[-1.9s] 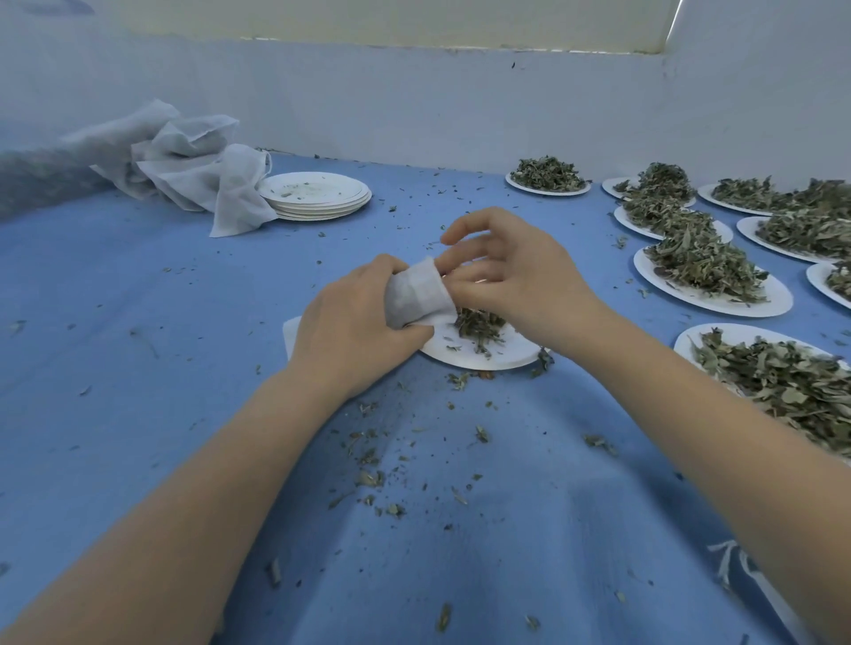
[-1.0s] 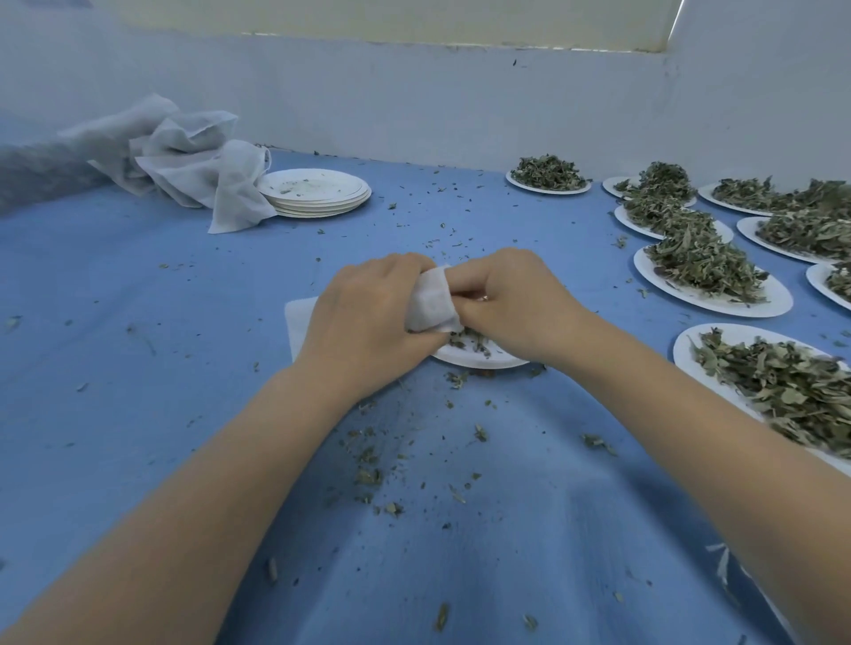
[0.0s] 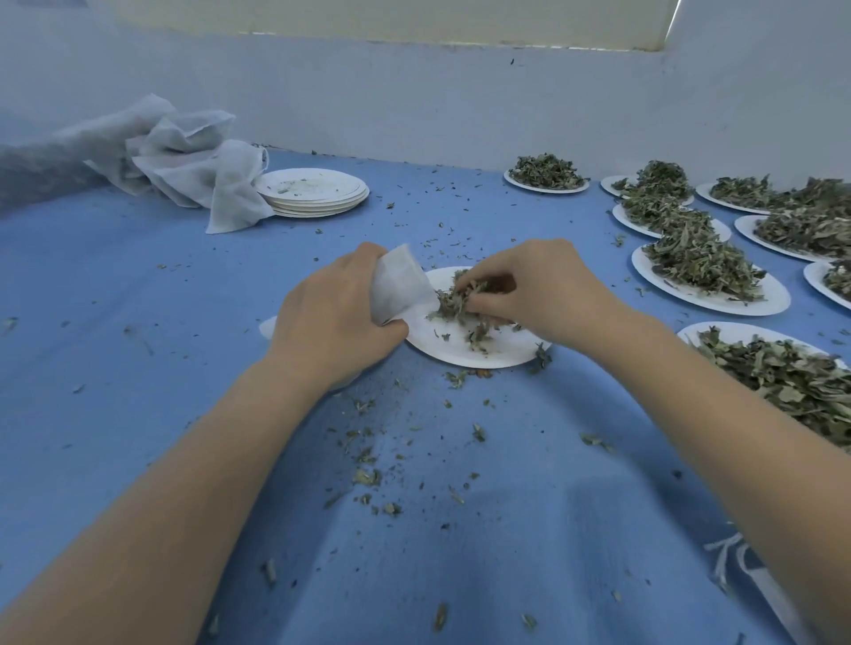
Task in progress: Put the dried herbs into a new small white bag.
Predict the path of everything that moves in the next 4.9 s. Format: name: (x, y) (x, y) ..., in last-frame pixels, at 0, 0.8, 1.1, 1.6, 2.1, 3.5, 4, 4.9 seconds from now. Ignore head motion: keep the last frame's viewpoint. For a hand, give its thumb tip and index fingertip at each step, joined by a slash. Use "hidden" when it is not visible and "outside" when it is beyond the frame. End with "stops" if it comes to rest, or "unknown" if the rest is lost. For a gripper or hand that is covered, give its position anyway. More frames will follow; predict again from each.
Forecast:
small white drawstring bag: (392, 290) (417, 299) (414, 292) (439, 290) (421, 276) (411, 284) (407, 276) (410, 274)
portion of dried herbs: (461, 306) (470, 311) (483, 323) (483, 323) (483, 323) (467, 304) (473, 333) (473, 333)
left hand: (398, 312)/(383, 258) (429, 328)/(414, 259) (434, 309)/(413, 252) (451, 320)/(431, 263) (444, 292)/(416, 239) (423, 304)/(413, 253) (445, 300)/(424, 254) (444, 297)/(416, 254)
right hand: (466, 297)/(451, 286) (440, 302)/(422, 274) (448, 280)/(421, 272) (450, 292)/(433, 297) (453, 256)/(427, 249) (470, 265)/(452, 263) (424, 278)/(417, 245) (418, 281)/(393, 256)

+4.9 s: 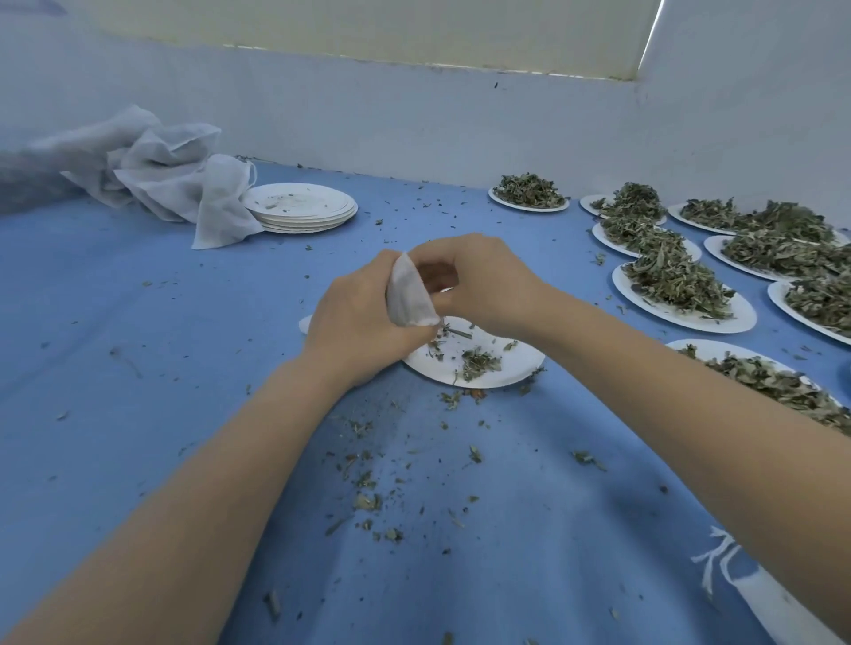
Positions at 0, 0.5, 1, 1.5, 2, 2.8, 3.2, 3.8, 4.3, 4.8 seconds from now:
small white drawstring bag: (404, 295) (381, 286) (384, 293) (383, 292) (384, 292) (389, 296) (385, 288) (372, 281) (337, 266) (233, 203)
white paper plate: (472, 343) (472, 343) (472, 343) (472, 343) (472, 343) (472, 343) (472, 343) (472, 343) (442, 312) (315, 189)
portion of dried herbs: (475, 359) (475, 359) (466, 353) (480, 358) (469, 357) (452, 276) hidden hidden hidden hidden
left hand: (438, 318)/(410, 275) (396, 316)/(376, 261) (392, 321)/(376, 270) (390, 320)/(376, 274) (393, 320)/(377, 277) (399, 328)/(385, 273) (403, 317)/(384, 274) (404, 311)/(370, 261) (356, 288)/(321, 253) (238, 219)/(198, 199)
right hand: (413, 303)/(389, 279) (462, 275)/(429, 280) (489, 321)/(424, 326) (515, 330)/(463, 335) (440, 376)/(432, 357) (455, 266)/(440, 271) (392, 255)/(372, 253) (434, 250)/(426, 230) (407, 358)/(492, 247) (288, 212)/(365, 189)

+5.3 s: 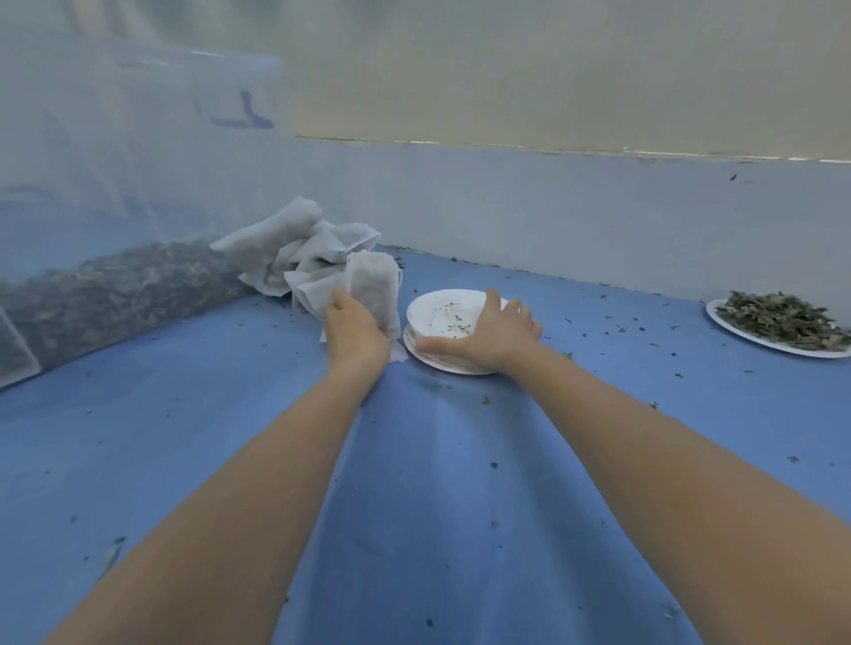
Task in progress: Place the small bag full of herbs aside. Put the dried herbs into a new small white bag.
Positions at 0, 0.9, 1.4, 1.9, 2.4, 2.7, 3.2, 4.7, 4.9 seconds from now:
small white drawstring bag: (374, 299) (380, 324) stops
white paper plate: (459, 317) (480, 333) stops
left hand: (375, 332)/(342, 297) outside unknown
right hand: (413, 340)/(487, 290) outside unknown

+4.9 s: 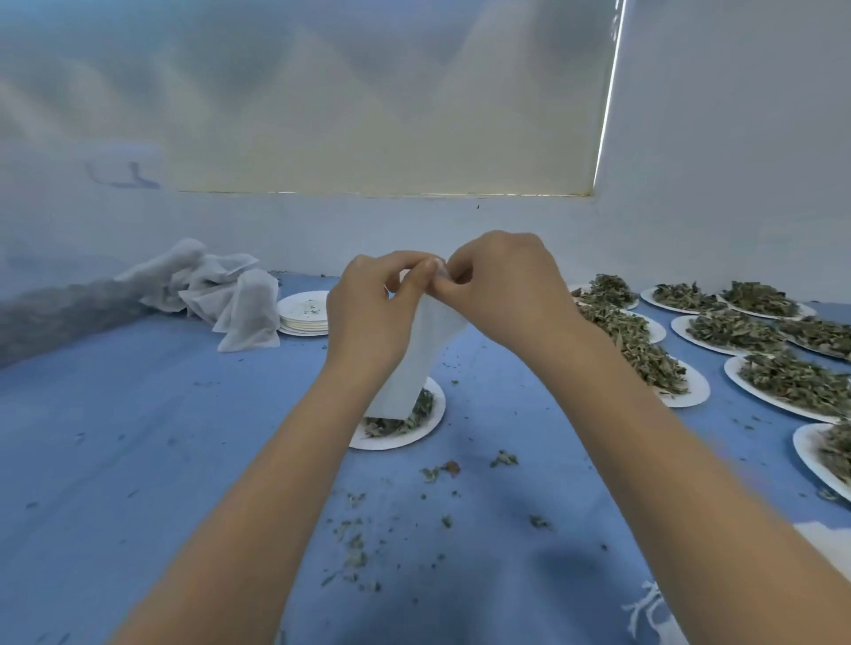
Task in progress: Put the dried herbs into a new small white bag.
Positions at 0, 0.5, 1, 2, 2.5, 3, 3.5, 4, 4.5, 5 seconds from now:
small white drawstring bag: (419, 346) (387, 340) (409, 334) (420, 338) (329, 390) (324, 395) (336, 389) (344, 388) (338, 388) (342, 382)
portion of dried herbs: (400, 415) (400, 415) (400, 415) (400, 415) (400, 415) (381, 405) (382, 396) (375, 409) stops
left hand: (429, 258)/(449, 267) (401, 252)/(422, 261) (429, 271)/(448, 282) (414, 361)/(417, 310) (338, 403)/(338, 355) (330, 409)/(335, 365) (343, 404)/(346, 361) (359, 400)/(354, 367) (350, 400)/(349, 363) (352, 392)/(343, 357)
right hand: (429, 259)/(454, 291) (393, 271)/(389, 287) (403, 299)/(437, 336) (445, 246)/(381, 328) (390, 390)/(403, 362) (373, 390)/(375, 378) (372, 354)/(373, 347) (349, 379)/(352, 373) (363, 368)/(363, 371) (341, 387)/(340, 361)

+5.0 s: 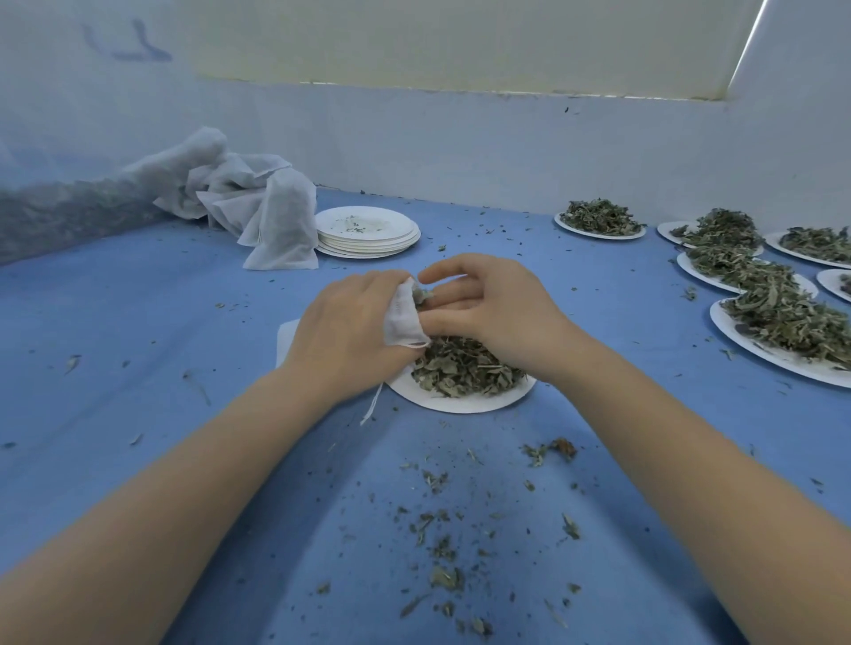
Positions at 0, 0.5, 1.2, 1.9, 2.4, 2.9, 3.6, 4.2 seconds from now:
small white drawstring bag: (399, 318) (402, 321) (383, 324) (398, 323) (408, 322) (417, 326) (377, 303) (377, 307)
portion of dried herbs: (461, 363) (461, 363) (465, 349) (456, 362) (458, 373) (458, 373) (439, 352) (455, 331)
left hand: (421, 331)/(409, 284) (422, 336)/(414, 284) (402, 347)/(396, 292) (421, 344)/(409, 292) (432, 340)/(417, 294) (442, 345)/(433, 295) (382, 331)/(377, 273) (382, 341)/(381, 276)
right hand: (413, 325)/(413, 288) (432, 312)/(419, 301) (467, 321)/(457, 308) (417, 316)/(401, 299) (431, 324)/(422, 293) (428, 327)/(408, 332) (419, 390)/(442, 328) (453, 317)/(453, 296)

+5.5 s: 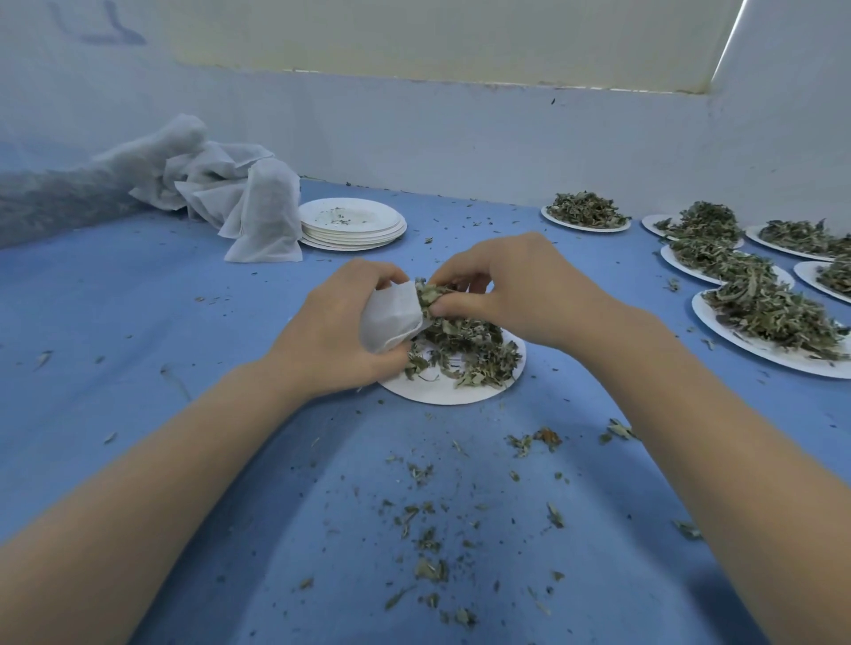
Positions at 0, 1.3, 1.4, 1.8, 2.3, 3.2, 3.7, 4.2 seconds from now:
small white drawstring bag: (386, 317) (396, 309) (397, 309) (390, 304) (389, 303) (414, 309) (390, 303) (380, 328)
left hand: (408, 349)/(405, 284) (424, 333)/(422, 279) (423, 335)/(424, 273) (413, 327)/(418, 281) (421, 328)/(422, 269) (422, 334)/(425, 273) (389, 326)/(376, 262) (380, 350)/(370, 284)
right hand: (421, 304)/(414, 290) (407, 299)/(424, 268) (405, 301)/(419, 270) (405, 291)/(409, 281) (414, 310)/(403, 293) (428, 297)/(414, 304) (454, 388)/(497, 349) (456, 358)/(442, 353)

